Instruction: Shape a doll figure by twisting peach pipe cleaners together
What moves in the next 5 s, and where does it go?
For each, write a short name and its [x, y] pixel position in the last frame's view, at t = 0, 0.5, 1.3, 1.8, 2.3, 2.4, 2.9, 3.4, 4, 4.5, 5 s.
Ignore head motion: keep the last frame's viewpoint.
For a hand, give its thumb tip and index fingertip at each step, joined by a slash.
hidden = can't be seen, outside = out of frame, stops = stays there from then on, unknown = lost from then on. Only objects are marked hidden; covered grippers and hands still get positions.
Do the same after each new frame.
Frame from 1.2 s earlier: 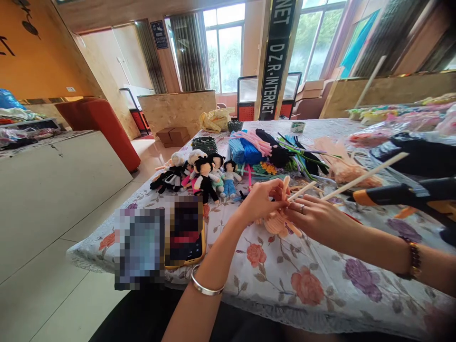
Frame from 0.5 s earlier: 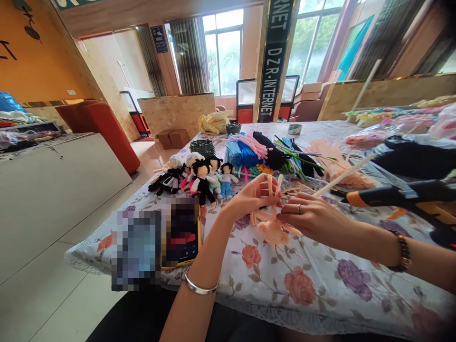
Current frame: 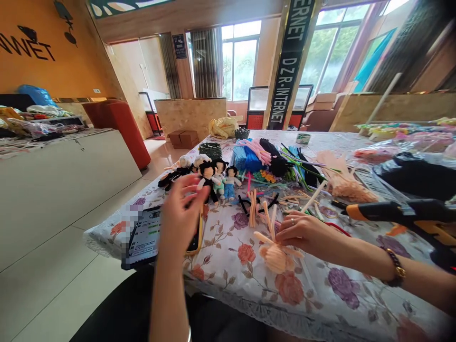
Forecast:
black smartphone with lit chat screen: [145, 237] [141, 238] [136, 239] [291, 222] [299, 216] stops
long white stick: [308, 204] [294, 202] [289, 209] hidden hidden hidden hidden hidden hidden hidden hidden
right hand: [278, 243]/[279, 250] [283, 237]/[281, 240] [289, 246]/[275, 230] [312, 225]/[299, 196] [310, 228]/[301, 192] [313, 226]/[304, 192] [314, 232]/[308, 191] [315, 234]/[307, 192] [318, 222]/[305, 193] [321, 217]/[307, 192] [321, 218]/[308, 194]

